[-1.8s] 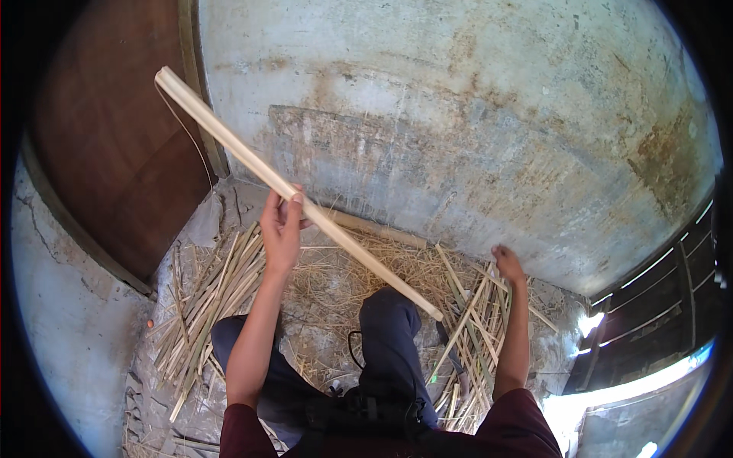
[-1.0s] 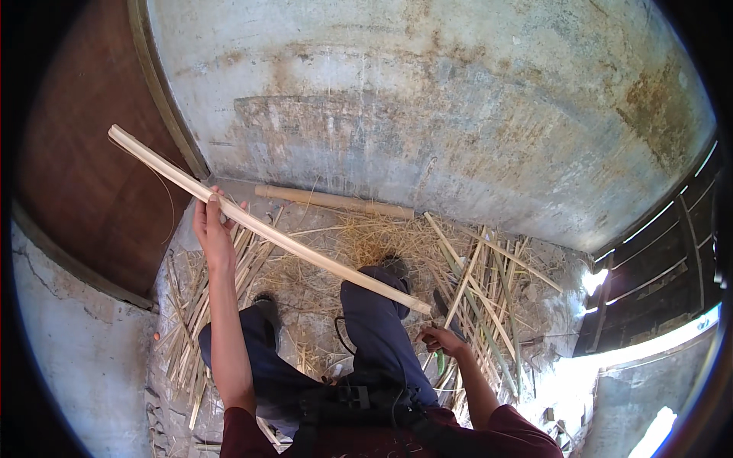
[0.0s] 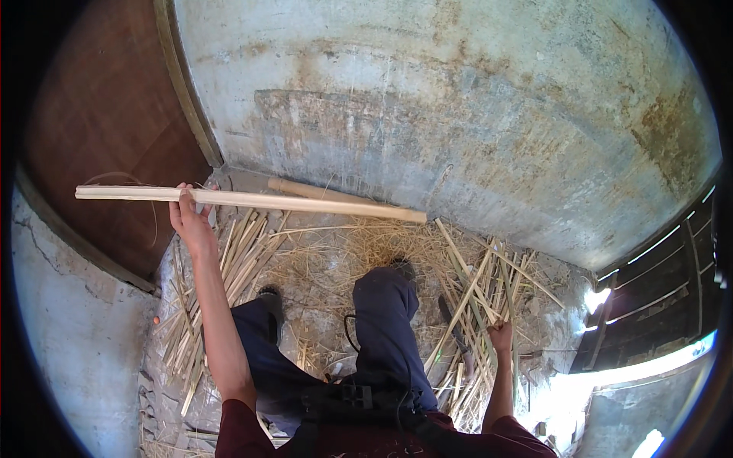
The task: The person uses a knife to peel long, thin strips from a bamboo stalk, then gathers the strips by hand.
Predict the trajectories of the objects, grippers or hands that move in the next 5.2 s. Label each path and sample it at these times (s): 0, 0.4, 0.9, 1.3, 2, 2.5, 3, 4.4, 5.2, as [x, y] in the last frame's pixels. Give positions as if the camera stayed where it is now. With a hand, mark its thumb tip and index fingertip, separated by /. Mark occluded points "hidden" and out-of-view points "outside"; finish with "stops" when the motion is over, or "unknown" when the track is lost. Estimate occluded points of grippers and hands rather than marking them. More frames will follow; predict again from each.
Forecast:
long pale bamboo slat: [250, 200] [263, 208] [262, 210] [274, 208] [253, 211] [254, 210] [257, 210] [210, 205] [293, 246]
green-handled knife: hidden hidden hidden [478, 333] [427, 265] [425, 264] [427, 254] [311, 214] [349, 213]
left hand: [183, 191]/[184, 182] [184, 194]/[186, 186] [191, 193]/[194, 186] [193, 196]/[196, 188] [188, 197]/[191, 189] [190, 197]/[192, 189] [190, 197]/[193, 188] [183, 206]/[186, 198] [254, 323]/[247, 304]
right hand: [489, 326]/[493, 331] [431, 355]/[442, 368] [421, 371]/[428, 372] [485, 305]/[477, 302] [430, 252]/[418, 226] [420, 252]/[402, 225] [405, 259]/[398, 232] [318, 211]/[318, 185] [339, 219]/[344, 201]

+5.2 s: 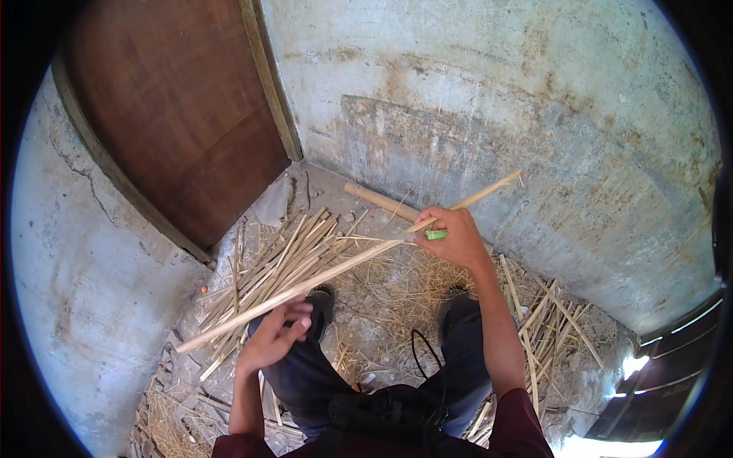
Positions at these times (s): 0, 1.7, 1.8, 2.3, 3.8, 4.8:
long pale bamboo slat: [361, 258] [384, 236] [379, 234] [385, 238] [394, 230] [369, 233]
green-handled knife: [421, 237] [405, 238] [401, 237] [407, 213] [386, 251] [385, 265]
left hand: [304, 321]/[302, 302] [376, 296]/[368, 285] [370, 302]/[366, 283] [357, 308]/[366, 295] [354, 327]/[347, 328] [338, 329]/[334, 340]
right hand: [412, 241]/[419, 224] [397, 248]/[393, 249] [391, 247]/[381, 250] [389, 222]/[388, 239] [403, 246]/[402, 241] [399, 254]/[398, 254]

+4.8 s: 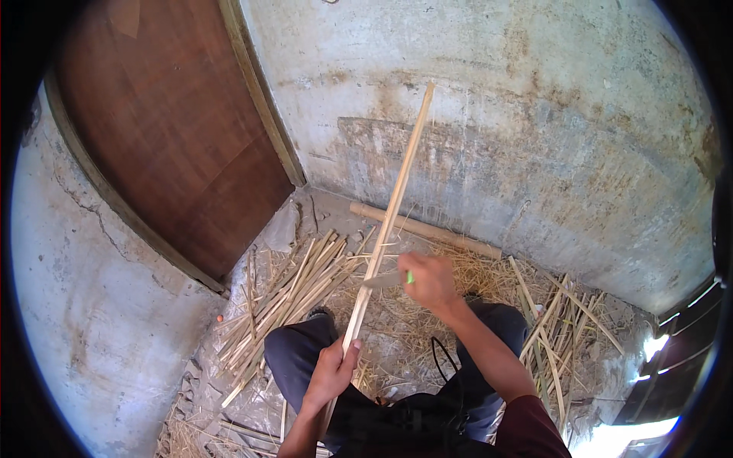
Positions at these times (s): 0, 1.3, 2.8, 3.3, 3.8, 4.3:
long pale bamboo slat: [379, 250] [395, 247] [401, 260] [409, 280] [382, 258] [407, 250]
green-handled knife: [397, 278] [397, 258] [422, 226] [488, 203] [422, 267] [398, 301]
left hand: [358, 344]/[355, 354] [362, 352]/[358, 361] [357, 368]/[351, 373] [355, 385]/[351, 384] [352, 349]/[345, 358] [376, 343]/[363, 345]
right hand: [409, 267]/[409, 267] [410, 255]/[408, 250] [434, 224]/[431, 222] [484, 205]/[483, 205] [427, 272]/[425, 274] [407, 295]/[405, 292]

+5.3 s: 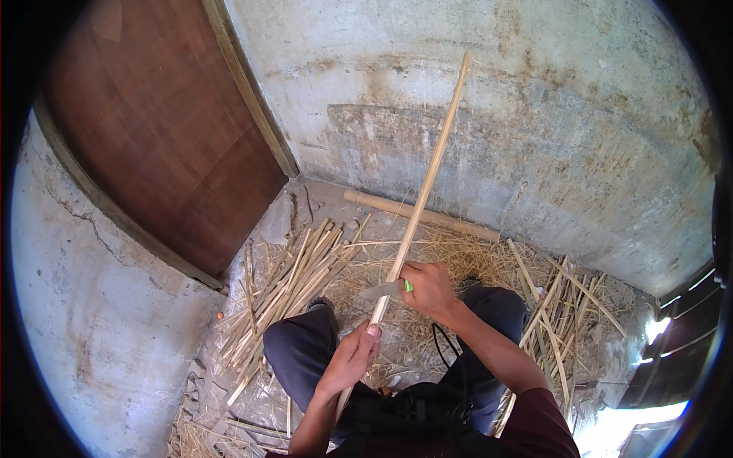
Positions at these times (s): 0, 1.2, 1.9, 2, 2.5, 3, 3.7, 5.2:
long pale bamboo slat: [408, 238] [403, 234] [399, 232] [399, 234] [402, 238] [401, 244] [381, 254] [383, 251]
green-handled knife: [395, 287] [397, 289] [399, 280] [400, 279] [400, 276] [407, 267] [431, 253] [385, 282]
left hand: [373, 327]/[375, 344] [365, 319]/[373, 350] [362, 317]/[370, 348] [362, 317]/[369, 347] [365, 323]/[370, 352] [362, 330]/[364, 360] [355, 329]/[366, 348] [353, 332]/[353, 353]
right hand: [401, 282]/[402, 278] [406, 280]/[407, 275] [410, 268]/[413, 265] [406, 273]/[408, 269] [407, 273]/[404, 268] [419, 256]/[418, 252] [422, 251]/[426, 240] [394, 291]/[396, 284]

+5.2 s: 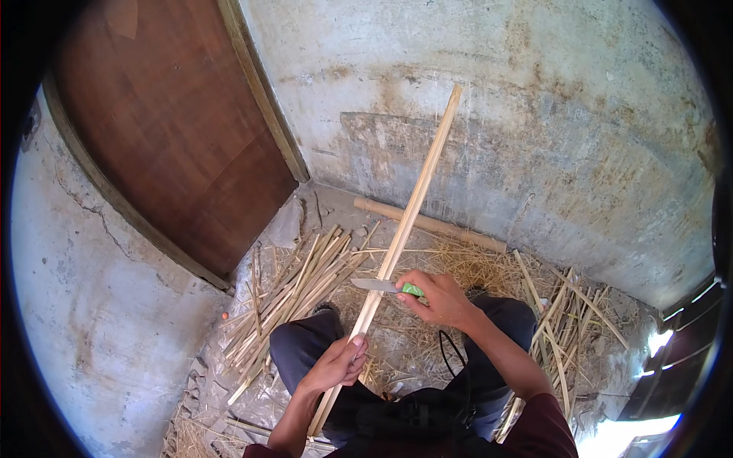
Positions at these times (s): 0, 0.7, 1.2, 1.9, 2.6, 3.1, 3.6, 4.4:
long pale bamboo slat: [392, 258] [406, 256] [416, 269] [401, 258] [374, 254] [376, 251] [381, 249] [397, 267]
green-handled knife: [393, 287] [410, 274] [455, 216] [439, 204] [420, 210] [383, 244] [398, 254] [431, 205]
left hand: [360, 336]/[359, 357] [376, 342]/[376, 357] [369, 360]/[365, 374] [357, 356]/[369, 364] [373, 256]/[381, 274] [375, 268]/[378, 281] [379, 273]/[379, 284] [387, 308]/[385, 313]
right hand: [401, 297]/[403, 290] [419, 268]/[421, 264] [454, 227]/[453, 226] [420, 220]/[424, 227] [420, 219]/[423, 205] [395, 258]/[392, 243] [408, 256]/[402, 249] [434, 210]/[435, 210]

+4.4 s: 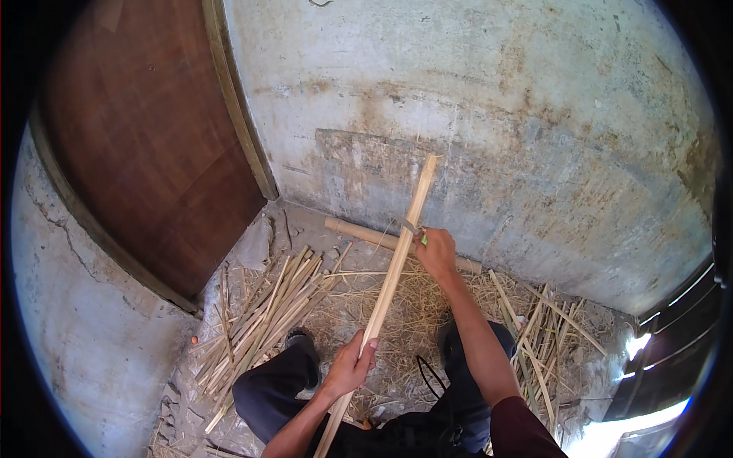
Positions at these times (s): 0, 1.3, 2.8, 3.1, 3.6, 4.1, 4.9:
long pale bamboo slat: [384, 300] [386, 295] [360, 300] [355, 299] [352, 300] [357, 302] [349, 299]
green-handled knife: [416, 232] [419, 235] [414, 243] [372, 275] [367, 290] [376, 292] [373, 294]
left hand: [375, 343]/[373, 347] [373, 332]/[373, 347] [356, 327]/[361, 339] [350, 320]/[357, 335] [349, 320]/[353, 339] [359, 325]/[354, 346] [345, 312]/[351, 334]
right hand: [419, 238]/[419, 238] [418, 242]/[415, 236] [418, 252]/[422, 242] [381, 286]/[383, 275] [378, 305]/[374, 288] [381, 299]/[375, 283] [378, 300]/[377, 290]

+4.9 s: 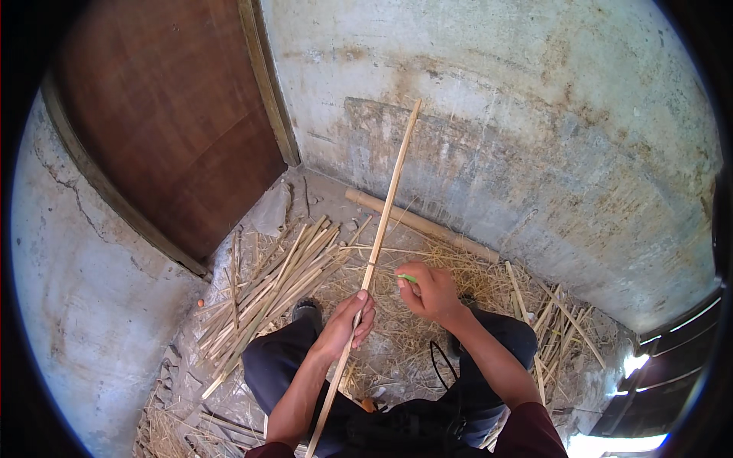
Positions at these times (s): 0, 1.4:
green-handled knife: [395, 274] [383, 290]
left hand: [363, 290]/[366, 313] [377, 313]/[369, 315]

